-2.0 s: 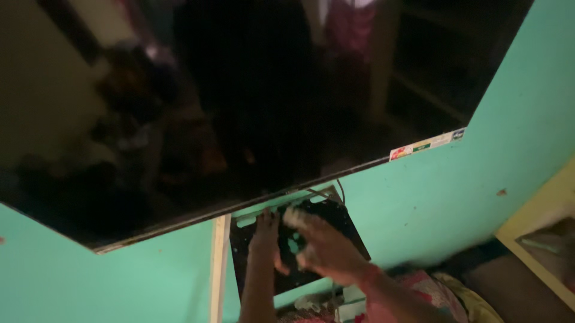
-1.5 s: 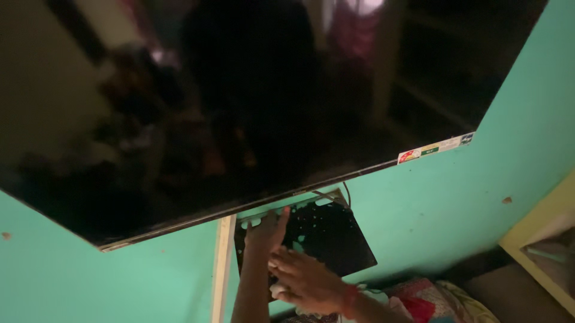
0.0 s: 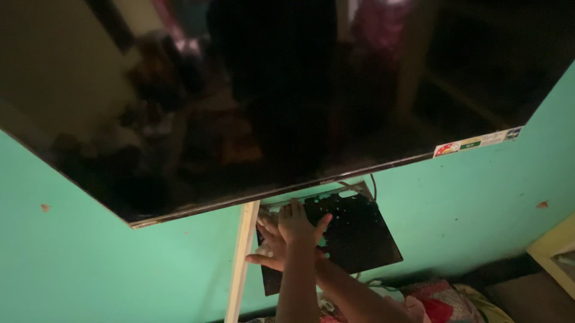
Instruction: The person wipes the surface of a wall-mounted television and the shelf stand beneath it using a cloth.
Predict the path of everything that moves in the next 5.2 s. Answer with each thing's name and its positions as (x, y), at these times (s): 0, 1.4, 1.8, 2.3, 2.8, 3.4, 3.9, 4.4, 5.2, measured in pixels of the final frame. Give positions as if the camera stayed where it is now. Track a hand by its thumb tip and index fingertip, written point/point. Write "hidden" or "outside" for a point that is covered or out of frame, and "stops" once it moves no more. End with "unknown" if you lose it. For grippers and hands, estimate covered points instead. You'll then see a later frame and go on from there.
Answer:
patterned off-white cloth: (266, 244) (329, 217) (333, 206) (325, 208) (323, 226) (322, 230) (324, 225) (318, 209) (308, 205)
left hand: (329, 215)/(297, 199) (312, 254)/(300, 203) (310, 252)/(297, 205) (306, 242)/(300, 202) (308, 258)/(300, 211) (308, 243)/(303, 208) (312, 256)/(300, 204) (308, 245)/(298, 204) (300, 228)/(295, 213)
right hand: (249, 261)/(258, 219) (332, 241)/(328, 213) (336, 218)/(333, 210) (323, 227)/(317, 216) (336, 253)/(324, 234) (327, 257)/(320, 242) (325, 247)/(324, 234) (320, 233)/(316, 229) (310, 229)/(304, 208)

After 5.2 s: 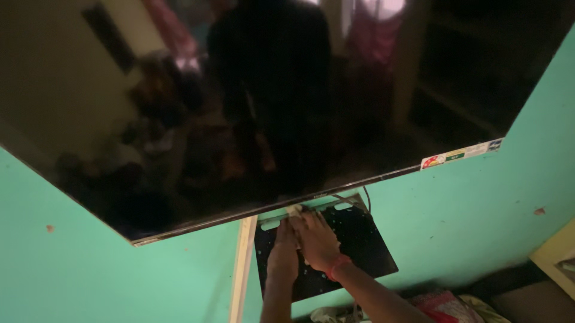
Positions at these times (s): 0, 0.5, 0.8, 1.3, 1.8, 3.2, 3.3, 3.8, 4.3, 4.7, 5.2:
patterned off-white cloth: (296, 215) (323, 221) (321, 225) (347, 224) (348, 227) (341, 203) (340, 201) (346, 201) (349, 206) (351, 197) (355, 213)
left hand: (290, 237)/(285, 223) (317, 267)/(287, 226) (316, 265)/(289, 226) (334, 259)/(327, 215) (333, 242)/(334, 216) (338, 231)/(333, 204) (338, 229)/(333, 202) (341, 232)/(338, 202) (345, 224)/(338, 200) (342, 223)/(337, 196) (343, 218)/(335, 195)
right hand: (299, 238)/(292, 218) (322, 232)/(320, 213) (321, 239)/(312, 221) (329, 251)/(333, 221) (343, 244)/(343, 226) (352, 227)/(350, 207) (353, 220)/(352, 205) (354, 221)/(354, 207) (357, 228)/(353, 218) (357, 222)/(356, 211) (357, 234)/(356, 220)

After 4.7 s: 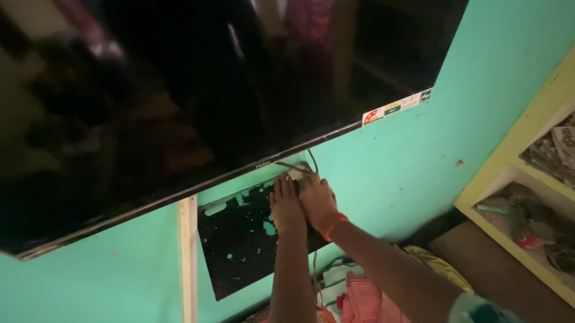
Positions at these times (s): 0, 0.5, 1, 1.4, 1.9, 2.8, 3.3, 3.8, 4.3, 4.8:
patterned off-white cloth: (303, 175) (309, 190) (309, 177) (294, 177) (283, 186) (246, 206) (261, 200) (259, 195) (247, 195) (243, 202)
left hand: (297, 203)/(289, 177) (298, 198)/(286, 176) (294, 202)/(280, 178) (281, 233)/(245, 192) (282, 233)/(232, 198) (271, 226)/(234, 194) (278, 233)/(233, 198) (277, 233)/(230, 197) (272, 230)/(235, 197) (275, 235)/(232, 199)
right hand: (312, 199)/(310, 188) (313, 212)/(310, 197) (312, 194)/(312, 185) (292, 199)/(291, 184) (281, 209)/(277, 185) (255, 229)/(238, 198) (265, 226)/(246, 197) (267, 219)/(249, 195) (258, 221)/(242, 198) (253, 217)/(240, 199)

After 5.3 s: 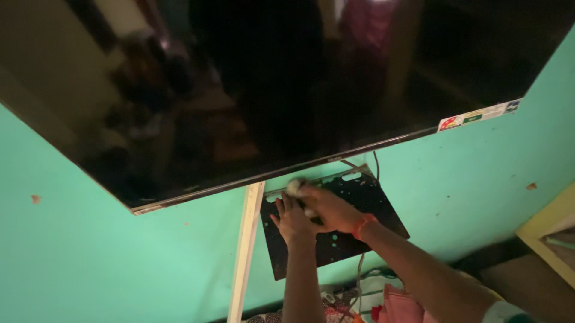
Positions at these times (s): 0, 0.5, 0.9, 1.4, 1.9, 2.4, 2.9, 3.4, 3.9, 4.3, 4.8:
patterned off-white cloth: (300, 195) (312, 188) (309, 188) (301, 199) (322, 214) (201, 54) outside outside outside outside outside
left hand: (327, 229)/(289, 192) (328, 230)/(286, 191) (327, 232)/(284, 193) (324, 235)/(285, 206) (309, 224)/(292, 188) (202, 72)/(134, 9) outside outside outside outside outside
right hand: (313, 221)/(296, 196) (319, 206)/(312, 191) (314, 209)/(306, 192) (302, 205)/(294, 196) (304, 224)/(308, 229) (177, 45)/(173, 13) outside outside outside outside outside

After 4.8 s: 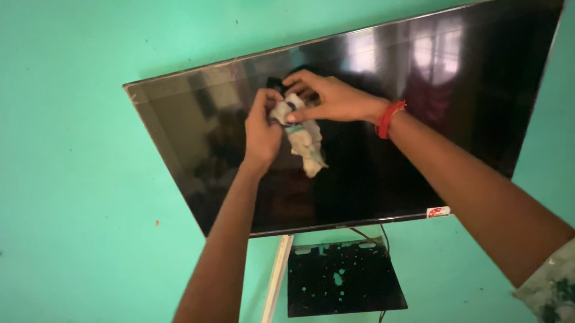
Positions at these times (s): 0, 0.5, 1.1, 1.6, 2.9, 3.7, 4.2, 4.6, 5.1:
patterned off-white cloth: (300, 130) (311, 132) (320, 130) (318, 108) (386, 78) (476, 100) (357, 62) (224, 111) (190, 60)
left hand: (275, 123)/(279, 100) (283, 129)/(287, 104) (315, 127)/(296, 127) (306, 113)/(303, 113) (359, 16)/(345, 48) (353, 10)/(349, 29) outside/(343, 31) (362, 29)/(348, 36) (292, 48)/(270, 65)
right hand: (294, 120)/(290, 89) (310, 126)/(308, 106) (322, 116)/(331, 99) (319, 140)/(312, 114) (355, 99)/(378, 71) (442, 125)/(453, 99) (334, 98)/(348, 57) (248, 140)/(229, 119) (195, 105)/(174, 65)

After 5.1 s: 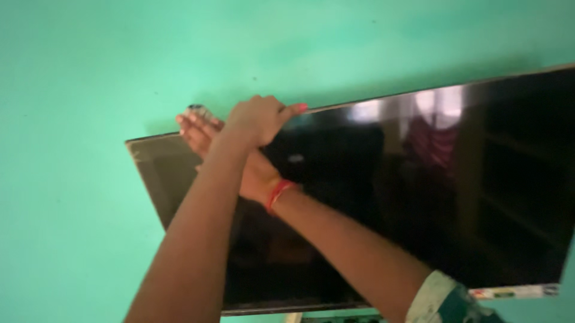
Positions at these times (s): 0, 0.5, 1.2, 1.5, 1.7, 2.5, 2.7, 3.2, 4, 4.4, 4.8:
patterned off-white cloth: (201, 118) (156, 137) (219, 163) (339, 136) (461, 90) (381, 184) (283, 192) (247, 124) (293, 108) (156, 172) (307, 145)
left hand: (303, 106)/(280, 121) (302, 110)/(286, 121) (306, 98)/(284, 129) (300, 100)/(276, 133) (302, 104)/(279, 131) (307, 106)/(284, 129) (313, 108)/(289, 127) (252, 128)/(240, 94) (306, 142)/(307, 105) (202, 174)/(162, 160) (299, 184)/(307, 149)
right hand: (202, 161)/(184, 123) (156, 190)/(133, 147) (239, 204)/(219, 175) (329, 185)/(326, 148) (421, 133)/(443, 90) (337, 218)/(361, 183) (278, 236)/(278, 196) (246, 153)/(234, 115) (335, 83)/(362, 88) (337, 83)/(377, 106) (338, 85)/(381, 111)

